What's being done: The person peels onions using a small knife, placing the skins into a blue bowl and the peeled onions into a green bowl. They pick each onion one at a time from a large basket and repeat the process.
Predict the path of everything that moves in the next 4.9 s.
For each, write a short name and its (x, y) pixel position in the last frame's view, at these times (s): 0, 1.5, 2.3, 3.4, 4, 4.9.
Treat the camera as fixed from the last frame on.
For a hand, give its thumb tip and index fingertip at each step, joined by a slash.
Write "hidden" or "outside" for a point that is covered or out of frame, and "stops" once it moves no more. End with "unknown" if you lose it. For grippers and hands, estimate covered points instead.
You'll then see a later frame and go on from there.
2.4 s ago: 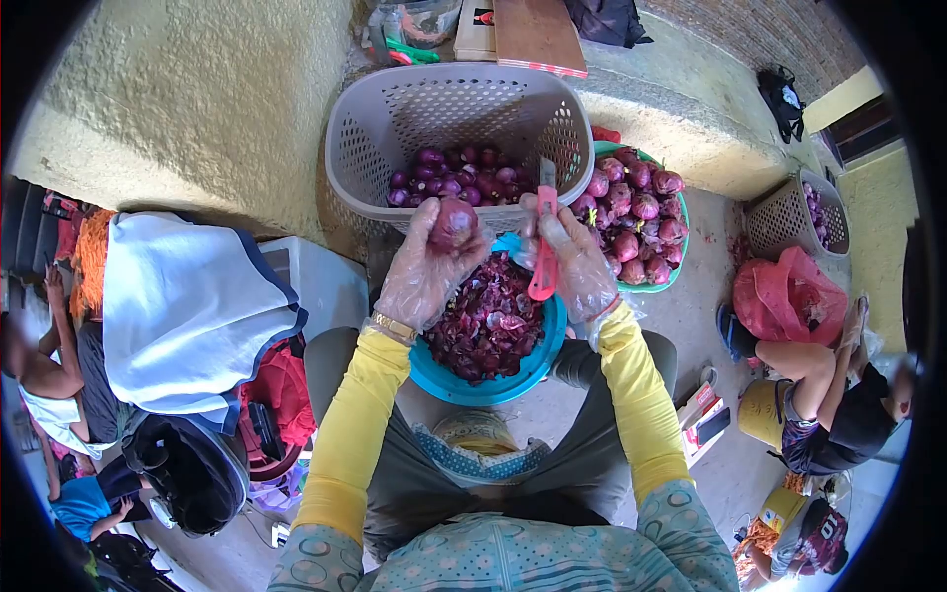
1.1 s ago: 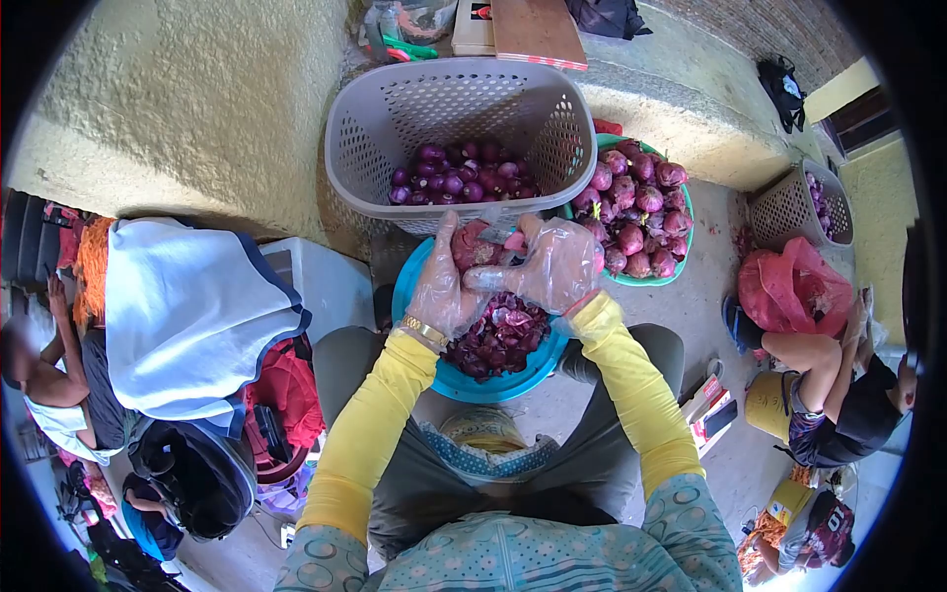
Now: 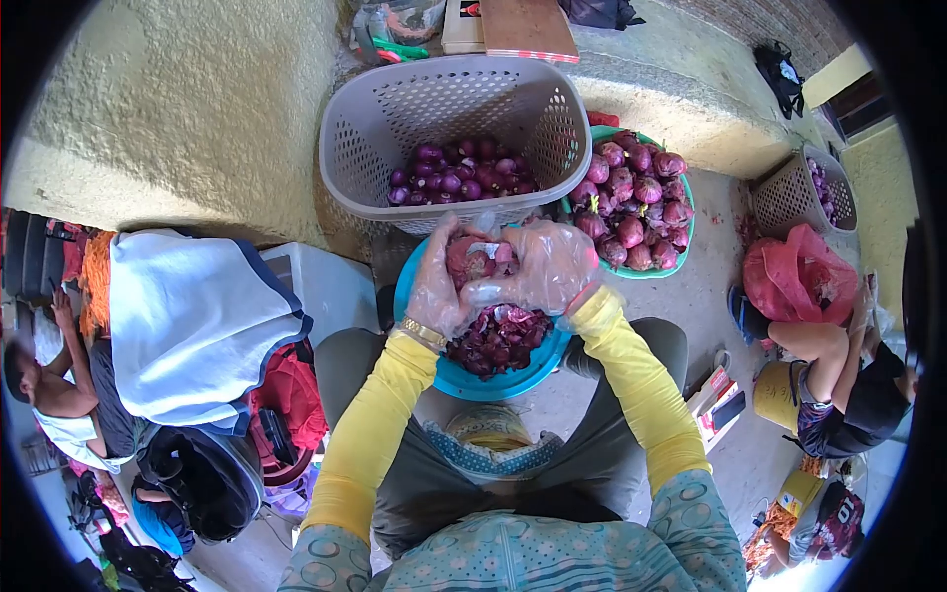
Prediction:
red onion: (471, 259) (462, 262) (457, 260) (455, 261) (443, 257) (447, 257)
left hand: (448, 220)/(475, 231) (437, 211)/(470, 235) (429, 212)/(460, 215) (421, 212)/(453, 227) (399, 225)/(436, 227) (418, 223)/(447, 232)
right hand: (471, 294)/(513, 260) (469, 300)/(510, 266) (470, 297)/(520, 255) (475, 293)/(524, 260) (449, 285)/(501, 267) (451, 287)/(496, 265)

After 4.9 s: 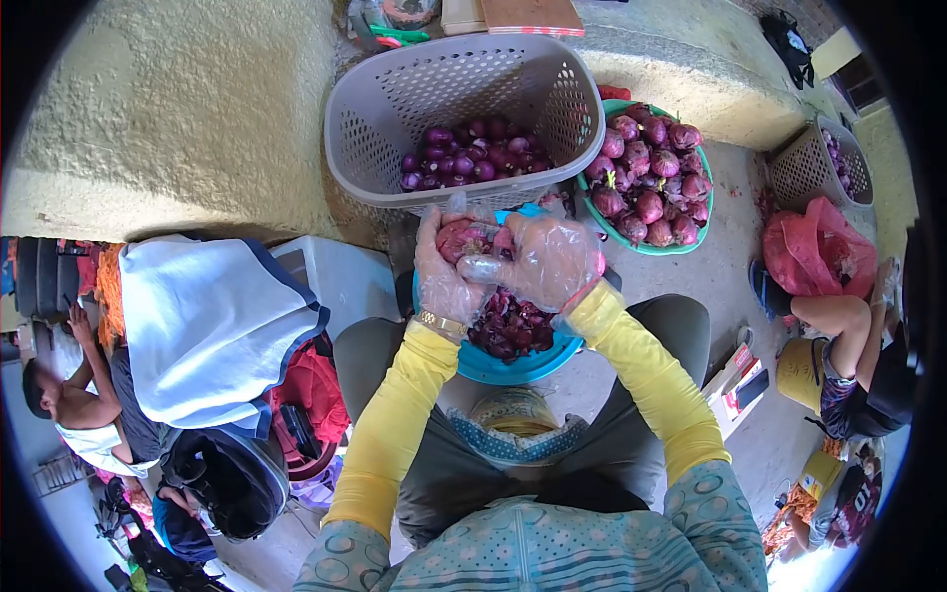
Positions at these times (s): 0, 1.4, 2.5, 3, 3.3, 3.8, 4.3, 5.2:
left hand: (430, 208)/(461, 215) (418, 201)/(476, 208) (385, 220)/(444, 209) (405, 206)/(450, 215) (396, 200)/(452, 214) (407, 210)/(453, 218) (424, 201)/(470, 205) (417, 209)/(461, 208)
right hand: (467, 272)/(513, 247) (470, 273)/(504, 243) (466, 258)/(494, 270) (467, 279)/(505, 259) (480, 263)/(507, 255) (467, 270)/(493, 256) (475, 284)/(505, 246) (463, 274)/(489, 253)

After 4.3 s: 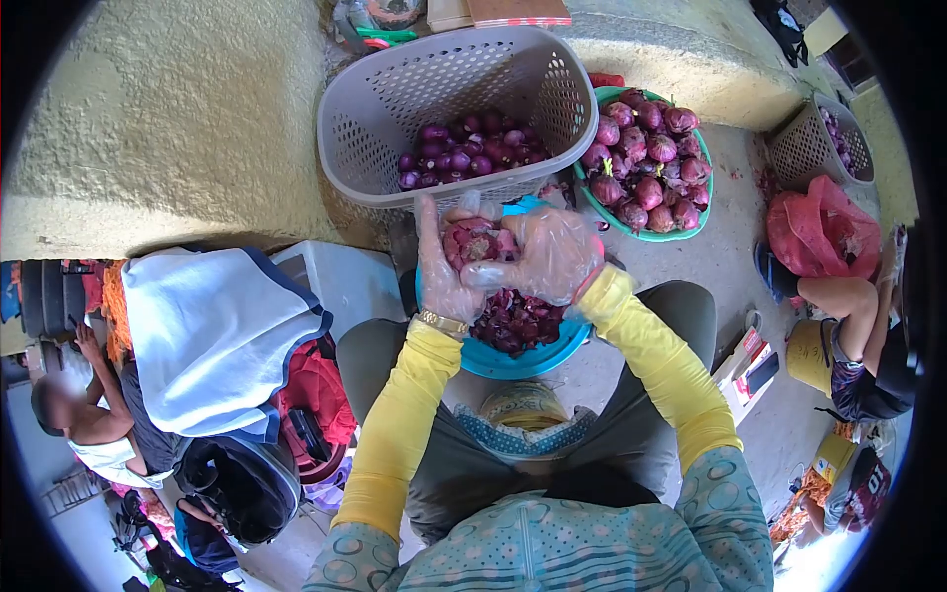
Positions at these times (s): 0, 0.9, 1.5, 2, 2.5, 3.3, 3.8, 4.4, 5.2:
red onion: (471, 243) (461, 239) (459, 233) (434, 223) (460, 209) stops
small knife with pink handle: (507, 241) (496, 245) (497, 241) (523, 242) (533, 214) (513, 224) (525, 221) (522, 268) (537, 189)
left hand: (417, 199)/(464, 201) (411, 208)/(454, 204) (397, 209)/(446, 195) (382, 197)/(420, 186) (419, 186)/(449, 176) (420, 187)/(461, 176) (413, 183)/(458, 171) (421, 177)/(459, 170) (499, 229)/(460, 172)
right hand: (471, 280)/(501, 240) (460, 270)/(486, 248) (472, 256)/(490, 258) (505, 282)/(540, 251) (500, 230)/(520, 219) (484, 240)/(513, 239) (485, 254)/(522, 230) (497, 296)/(528, 269) (545, 186)/(523, 188)

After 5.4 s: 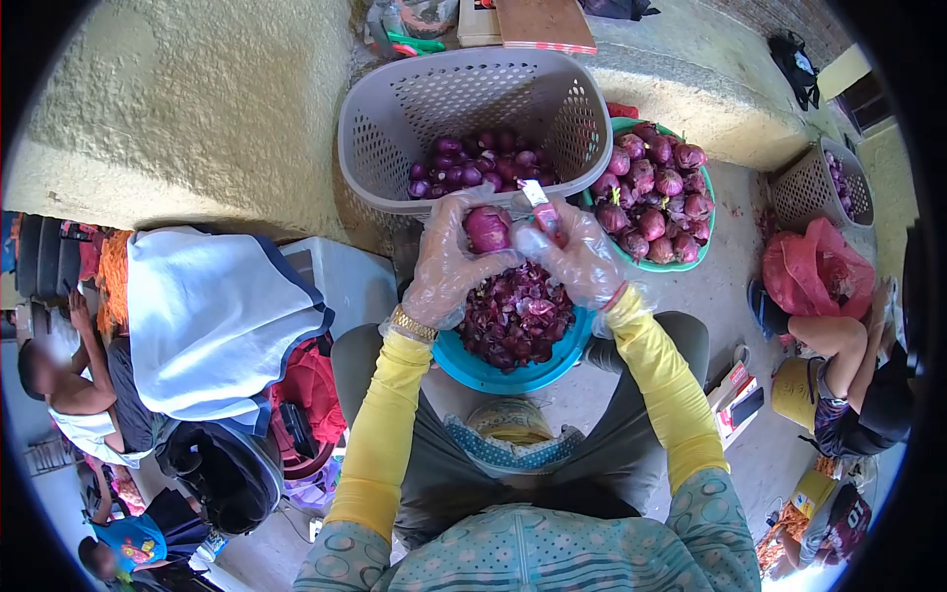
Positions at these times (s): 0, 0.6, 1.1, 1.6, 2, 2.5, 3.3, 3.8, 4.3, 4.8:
red onion: (487, 229) (480, 230) (494, 210) (491, 211) (469, 217) (482, 216) (435, 194) (479, 206) (481, 210) (471, 206)
small knife with pink handle: (546, 216) (548, 214) (554, 225) (556, 226) (559, 230) (548, 225) (543, 217) (582, 308) (627, 272) (572, 268)
left hand: (514, 259)/(487, 199) (502, 264)/(478, 196) (503, 249)/(475, 178) (508, 244)/(480, 173) (494, 237)/(471, 190) (491, 243)/(478, 185) (457, 212)/(430, 163) (492, 231)/(477, 173) (489, 233)/(481, 179) (481, 225)/(470, 174)
right hand: (521, 231)/(516, 216) (523, 225)/(519, 215) (523, 219)/(514, 193) (518, 228)/(515, 196) (552, 198)/(533, 186) (512, 264)/(548, 236) (533, 231)/(549, 222) (543, 323)/(534, 264) (599, 284)/(600, 269) (563, 292)/(542, 279)

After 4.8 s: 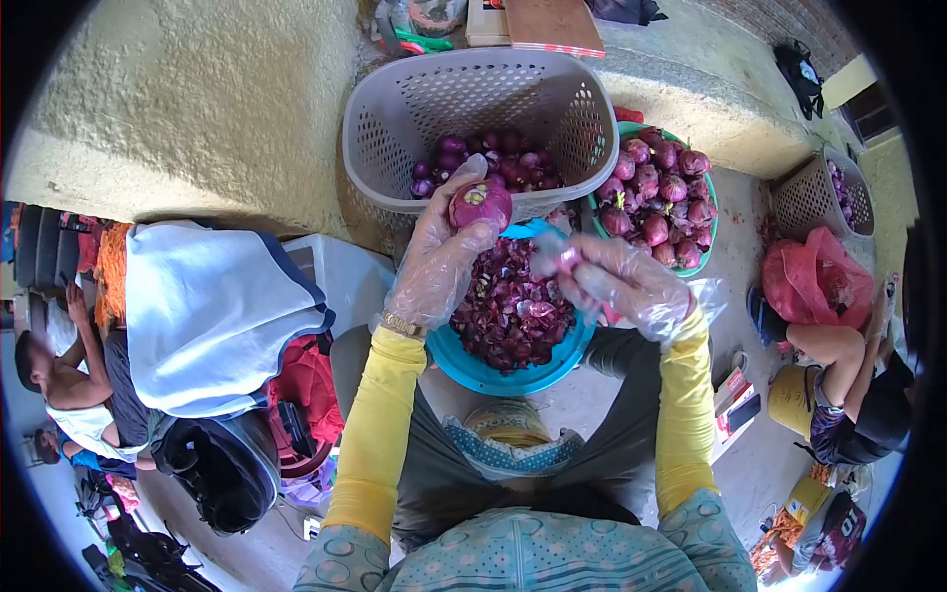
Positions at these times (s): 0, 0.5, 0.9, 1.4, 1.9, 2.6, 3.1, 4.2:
red onion: (479, 207) (497, 216) (497, 215) (498, 210) (490, 194) (482, 187) (493, 196) (496, 202)
small knife with pink handle: (580, 272) (549, 225) (550, 224) (555, 225) (540, 214) (528, 213) (558, 204) (553, 214)
left hand: (489, 227)/(478, 174) (508, 240)/(495, 184) (510, 240)/(493, 180) (507, 233)/(494, 178) (458, 205)/(492, 177) (440, 196)/(496, 162) (487, 210)/(481, 163) (496, 229)/(480, 163)
right hand: (571, 297)/(549, 283) (509, 258)/(552, 233) (509, 256)/(552, 234) (513, 253)/(559, 232) (498, 235)/(538, 222) (491, 222)/(526, 223) (508, 235)/(553, 210) (517, 237)/(553, 219)

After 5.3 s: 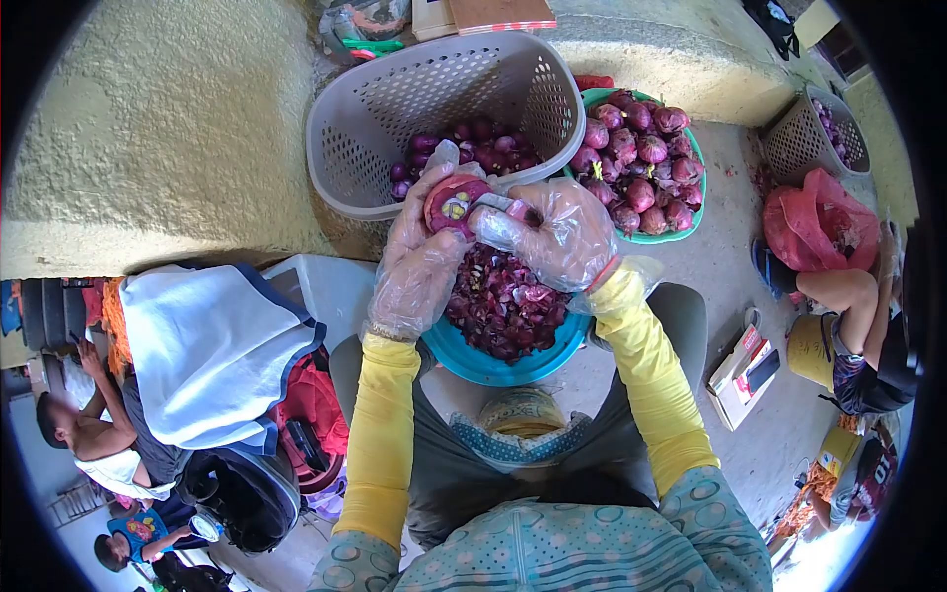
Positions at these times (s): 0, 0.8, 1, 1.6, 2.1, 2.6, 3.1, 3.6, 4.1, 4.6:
small knife with pink handle: (519, 212) (520, 208) (521, 209) (516, 209) (514, 212) (514, 218) (515, 211) (516, 215) (525, 231) (526, 215)
right hand: (476, 227)/(498, 213) (479, 233)/(516, 211) (479, 231)/(504, 213) (475, 239)/(517, 212) (477, 231)/(517, 221) (476, 235)/(522, 240) (474, 230)/(503, 218) (480, 227)/(513, 231) (489, 251)/(534, 236) (482, 253)/(534, 226)

